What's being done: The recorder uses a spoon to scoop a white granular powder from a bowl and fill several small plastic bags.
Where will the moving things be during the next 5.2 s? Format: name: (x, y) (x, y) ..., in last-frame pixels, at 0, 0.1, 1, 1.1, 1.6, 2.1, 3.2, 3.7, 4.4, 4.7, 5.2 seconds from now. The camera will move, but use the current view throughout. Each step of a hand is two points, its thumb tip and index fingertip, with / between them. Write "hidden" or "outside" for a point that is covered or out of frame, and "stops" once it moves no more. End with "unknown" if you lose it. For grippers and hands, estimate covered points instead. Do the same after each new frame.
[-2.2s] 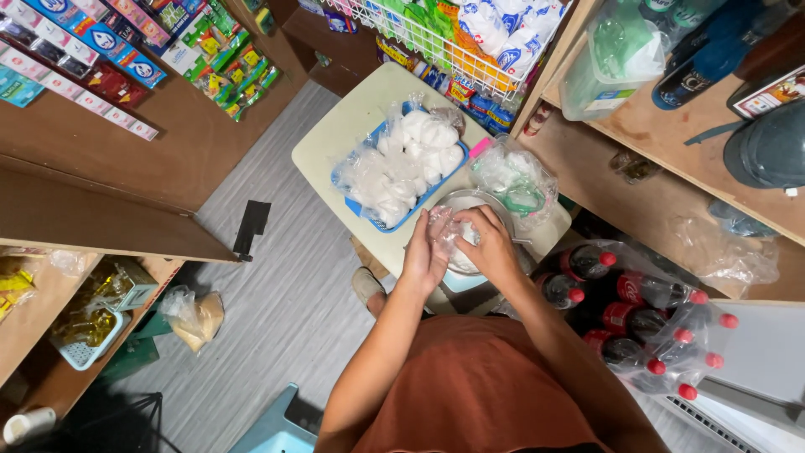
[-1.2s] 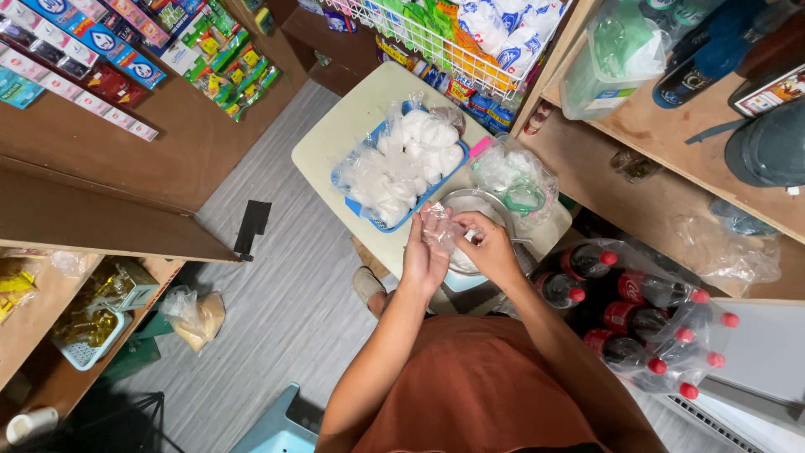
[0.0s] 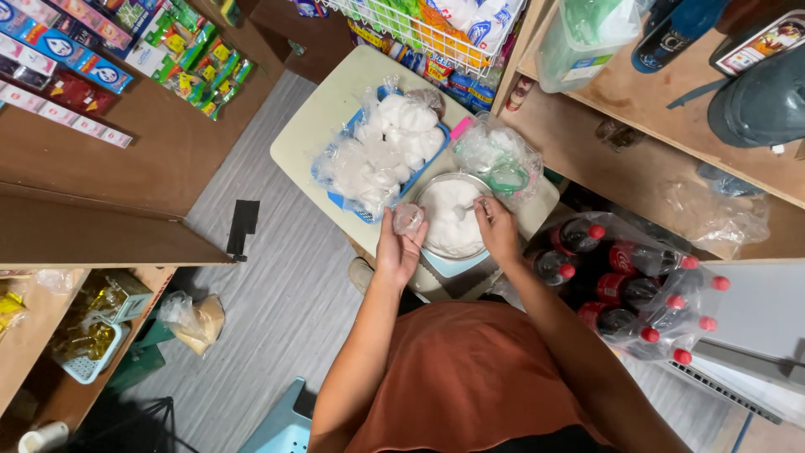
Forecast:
small clear plastic bag: (407, 220) (406, 220) (414, 208) (421, 209) (426, 212) (404, 211) (428, 212) (422, 209) (415, 213) (423, 211) (434, 214)
metal spoon: (469, 208) (463, 203) (472, 201) (468, 203) (450, 217) (458, 214) (449, 211) (481, 194) (470, 203) (493, 197) (448, 218)
left hand: (385, 209)/(404, 205) (383, 209)/(402, 205) (396, 201)/(407, 196) (403, 200)/(415, 195) (408, 199)/(424, 194) (386, 207)/(396, 198) (417, 205)/(426, 196) (408, 205)/(419, 198) (400, 209)/(412, 202) (407, 207)/(421, 199) (422, 207)/(434, 200)
right hand: (475, 205)/(477, 202) (477, 197)/(475, 195) (510, 193)/(500, 194) (504, 196)/(495, 196) (465, 225)/(461, 217) (473, 204)/(469, 205) (473, 206)/(469, 203) (510, 190)/(501, 189) (492, 197)/(485, 197) (532, 188)/(521, 190) (463, 224)/(458, 217)

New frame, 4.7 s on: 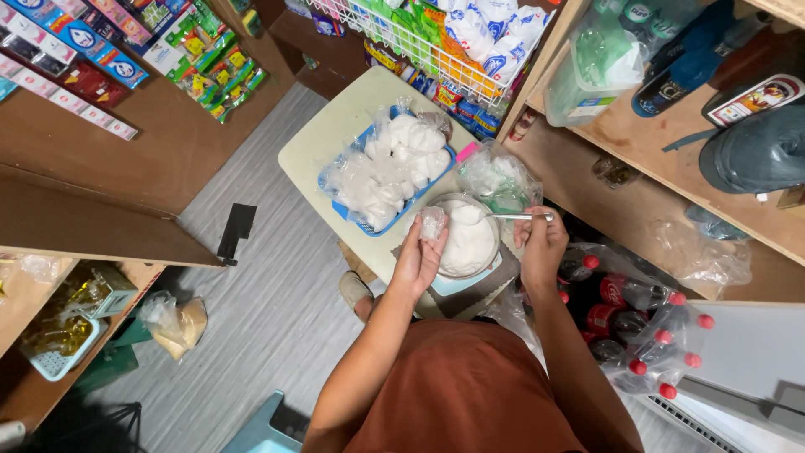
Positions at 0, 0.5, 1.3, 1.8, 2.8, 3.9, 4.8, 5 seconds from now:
small clear plastic bag: (431, 224) (443, 227) (437, 224) (431, 224) (448, 234) (450, 236) (449, 227) (447, 219)
metal spoon: (502, 216) (461, 231) (460, 236) (491, 223) (474, 228) (475, 230) (471, 224) (470, 221)
left hand: (417, 218)/(430, 212) (432, 220)/(444, 214) (424, 217)/(435, 212) (417, 217)/(429, 211) (439, 223)/(451, 219) (444, 234)/(450, 219) (444, 218)/(437, 216) (443, 213)/(437, 210)
right hand: (540, 210)/(529, 212) (476, 237)/(470, 230) (472, 226)/(469, 227) (517, 219)/(509, 218) (462, 237)/(466, 204) (459, 227)/(456, 226) (461, 224)/(457, 222) (461, 220)/(458, 214)

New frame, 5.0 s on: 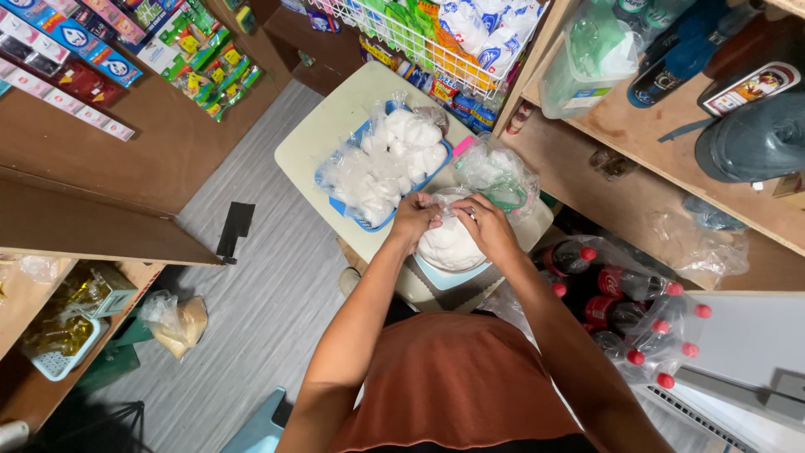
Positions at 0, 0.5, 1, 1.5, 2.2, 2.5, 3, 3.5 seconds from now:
small clear plastic bag: (444, 211) (440, 219) (426, 228) (438, 228) (440, 225) (444, 227) (439, 218) (457, 210)
metal spoon: (467, 211) (460, 224) (473, 208) (470, 214) (487, 212) (472, 220) (490, 210) (473, 235)
left hand: (441, 206)/(435, 203) (430, 216)/(427, 209) (422, 230)/(406, 216) (449, 233)/(438, 232) (437, 222)/(439, 226) (436, 218)/(438, 221) (431, 202)/(434, 205) (450, 186)/(450, 191)
right hand: (458, 211)/(454, 205) (460, 223)/(459, 219) (484, 207)/(484, 204) (475, 207)/(471, 211) (514, 207)/(506, 210) (493, 215)/(487, 215) (511, 210)/(507, 209) (502, 213)/(483, 209)

